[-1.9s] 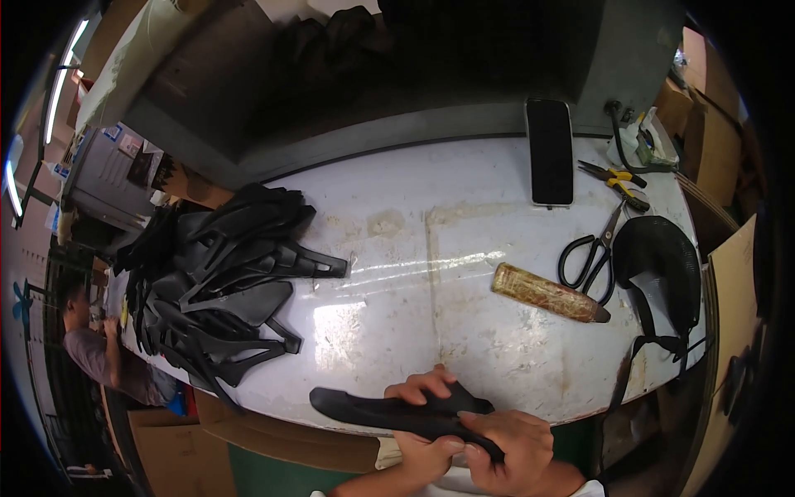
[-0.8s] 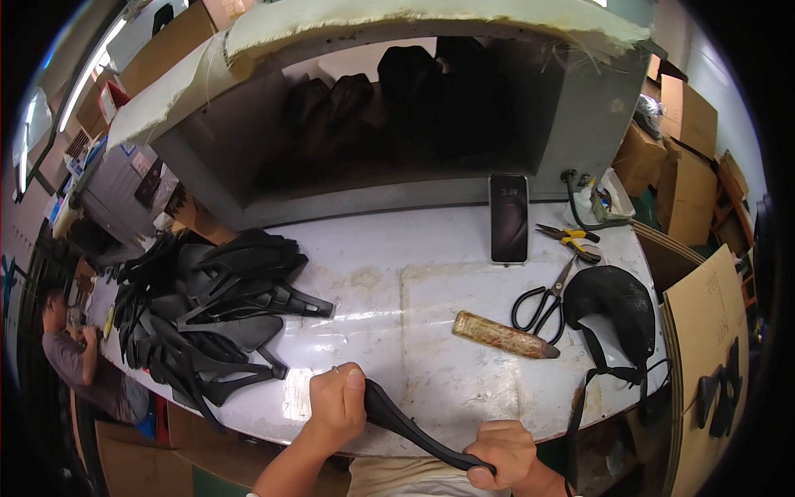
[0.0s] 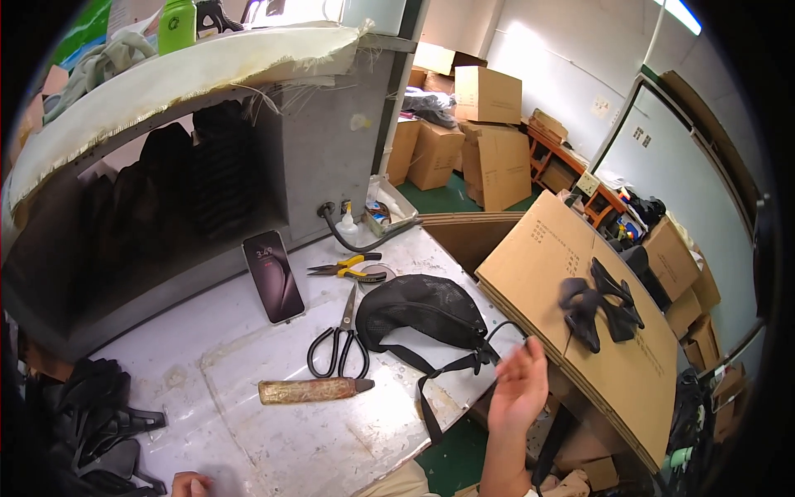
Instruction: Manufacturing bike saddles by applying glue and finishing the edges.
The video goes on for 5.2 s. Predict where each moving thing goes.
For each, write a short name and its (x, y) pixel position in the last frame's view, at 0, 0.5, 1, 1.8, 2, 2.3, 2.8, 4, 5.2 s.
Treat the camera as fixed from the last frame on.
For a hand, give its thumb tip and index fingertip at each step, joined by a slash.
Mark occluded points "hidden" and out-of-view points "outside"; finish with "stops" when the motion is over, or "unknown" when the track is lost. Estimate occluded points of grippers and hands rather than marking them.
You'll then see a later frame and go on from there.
black saddle cover piece: hidden hidden hidden hidden hidden hidden hidden outside (317, 411)
left hand: (192, 481)/(204, 482) outside outside outside outside (169, 494)/(163, 493) unknown
right hand: (551, 364)/(536, 349) outside outside (320, 488)/(306, 488) (338, 496)/outside (433, 479)/(438, 471) outside outside/(200, 494) (344, 466)/(326, 448)

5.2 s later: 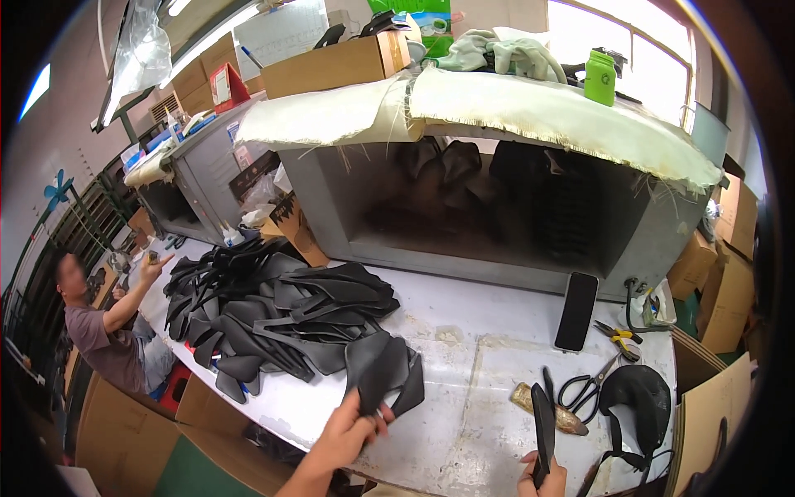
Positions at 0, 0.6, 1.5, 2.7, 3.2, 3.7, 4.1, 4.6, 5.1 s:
black saddle cover piece: (383, 373) (377, 352) (378, 366) stops
black saddle cover piece: (543, 429) (503, 418) (546, 302) hidden hidden hidden hidden hidden hidden
black saddle cover piece: hidden hidden (392, 240) hidden (436, 380) (358, 414) (386, 429) (495, 450) (475, 459)
black padded saddle base: hidden hidden hidden hidden (471, 183) (472, 444) (447, 455) (486, 457) (474, 454)
left hand: (374, 422)/(381, 391) (364, 384)/(374, 352) (361, 240)/(359, 226) (316, 310)/(325, 314) (437, 379)/(456, 404) (358, 409)/(382, 391) (395, 417)/(412, 431) (490, 460)/(499, 419) (467, 469)/(470, 433)
right hand: (520, 479)/(521, 459) (555, 441)/(552, 431) (598, 321)/(590, 313) (408, 173)/(412, 161) (493, 222)/(489, 213) (515, 403)/(523, 390) (443, 485)/(450, 456) (500, 469)/(521, 428) (486, 474)/(503, 439)

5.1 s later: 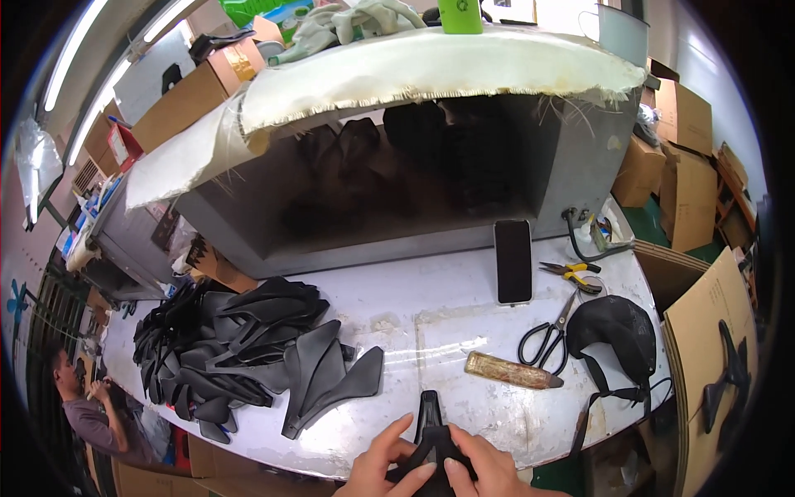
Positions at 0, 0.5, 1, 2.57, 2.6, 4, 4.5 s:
black saddle cover piece: (431, 452) (426, 454) (430, 444) (436, 444) (435, 445) (458, 439) (453, 443)
black padded saddle base: (431, 445) (427, 441) (431, 451) (436, 459) (436, 460) (451, 451) (448, 450)
left hand: (426, 463)/(419, 426) (427, 476)/(425, 439) (417, 475)/(423, 446) (432, 448)/(432, 409) (431, 449)/(435, 409) (440, 419)/(438, 378) (429, 434)/(430, 390)
right hand: (448, 464)/(453, 427) (438, 457)/(434, 430) (451, 463)/(447, 441) (443, 462)/(450, 421) (444, 463)/(450, 422) outside/(468, 454) outside/(467, 459)

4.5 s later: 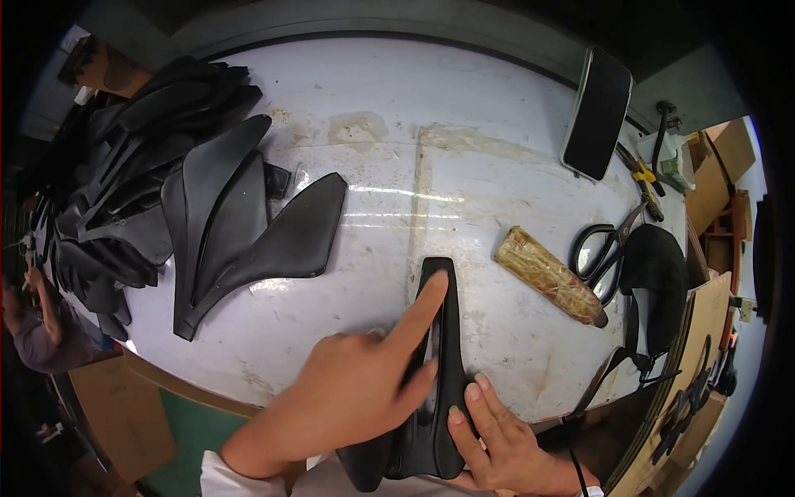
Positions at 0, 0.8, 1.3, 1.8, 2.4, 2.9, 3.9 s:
black saddle cover piece: (441, 379) (417, 374) (417, 373) (420, 380) (393, 434) (424, 460) (465, 460)
black padded saddle base: (429, 385) (421, 374) (417, 373) (420, 380) (393, 434) (424, 460) (465, 460)
left hand: (404, 356)/(418, 277) outside/(407, 493) (403, 474)/(398, 409) (382, 445)/(371, 380) (378, 447)/(391, 432) (410, 488)/(412, 480) outside/(430, 464)
right hand: (446, 463)/(459, 412) (440, 454)/(454, 402) (436, 457)/(449, 406) (426, 466)/(450, 409) outside/(439, 479) (453, 440)/(426, 440) (474, 494)/(463, 479)

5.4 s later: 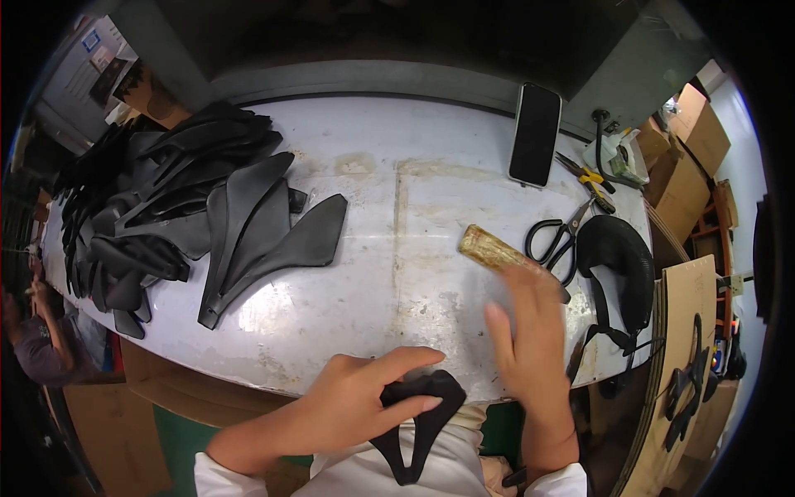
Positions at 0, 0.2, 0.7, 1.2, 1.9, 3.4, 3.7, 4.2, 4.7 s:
tape-wrapped edge pressing tool: (499, 256) (488, 269) (500, 432) (526, 387) (449, 404) (498, 432) (589, 444) (579, 442) (472, 447)
black saddle cover piece: (420, 416) (417, 430) (421, 435) (418, 433) (417, 431) (421, 425) (404, 421) (451, 392) (461, 403)
black padded saddle base: (420, 416) (417, 430) (421, 435) (418, 433) (417, 431) (421, 425) (404, 421) (451, 392) (461, 403)
left hand: (433, 404)/(439, 351) (435, 409)/(456, 372) (451, 409)/(454, 392) (437, 411)/(446, 396) (434, 411)/(442, 396) (426, 415)/(431, 402) (387, 398)/(398, 379) (417, 420)/(413, 387) (442, 437)/(451, 406)
right hand: (499, 307)/(511, 274) (488, 291)/(506, 261) (473, 469)/(484, 451) (469, 436)/(481, 430) (454, 492)/(459, 484) (490, 485)/(478, 469) (554, 461)/(529, 454) (534, 433)/(537, 403) outside

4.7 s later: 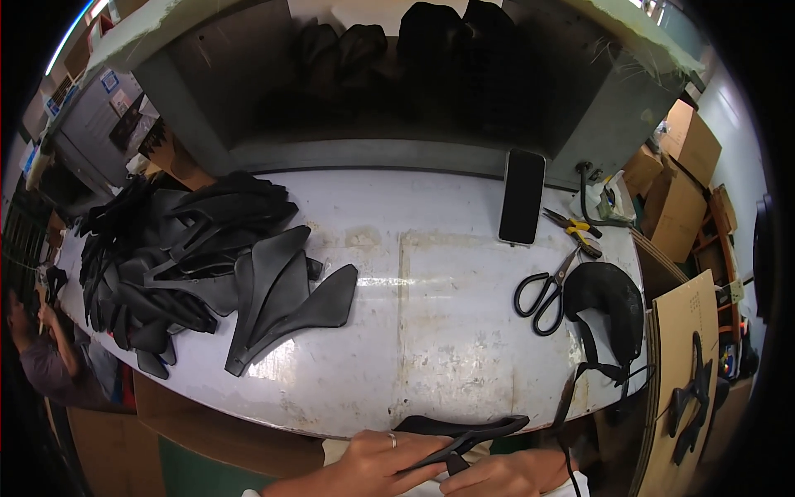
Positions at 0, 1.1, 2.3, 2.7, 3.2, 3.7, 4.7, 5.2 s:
tape-wrapped edge pressing tool: (462, 468) (462, 475) (416, 468) (404, 469) (427, 466) (409, 452) (462, 428) hidden
black saddle cover piece: (457, 437) (465, 438) (418, 418) (418, 417) (423, 417) (421, 416) (436, 416) (423, 418)
black padded saddle base: (457, 437) (465, 438) (418, 418) (418, 417) (423, 417) (421, 416) (436, 416) (423, 418)
left hand: (442, 466)/(448, 440) (445, 469)/(439, 453) (412, 469)/(424, 427) (400, 466)/(418, 424) (392, 460)/(419, 419) (395, 461)/(411, 424) (438, 431)/(418, 410) (412, 439)/(406, 424)
right hand: outside outside outside outside outside outside (456, 481)/(454, 476) outside

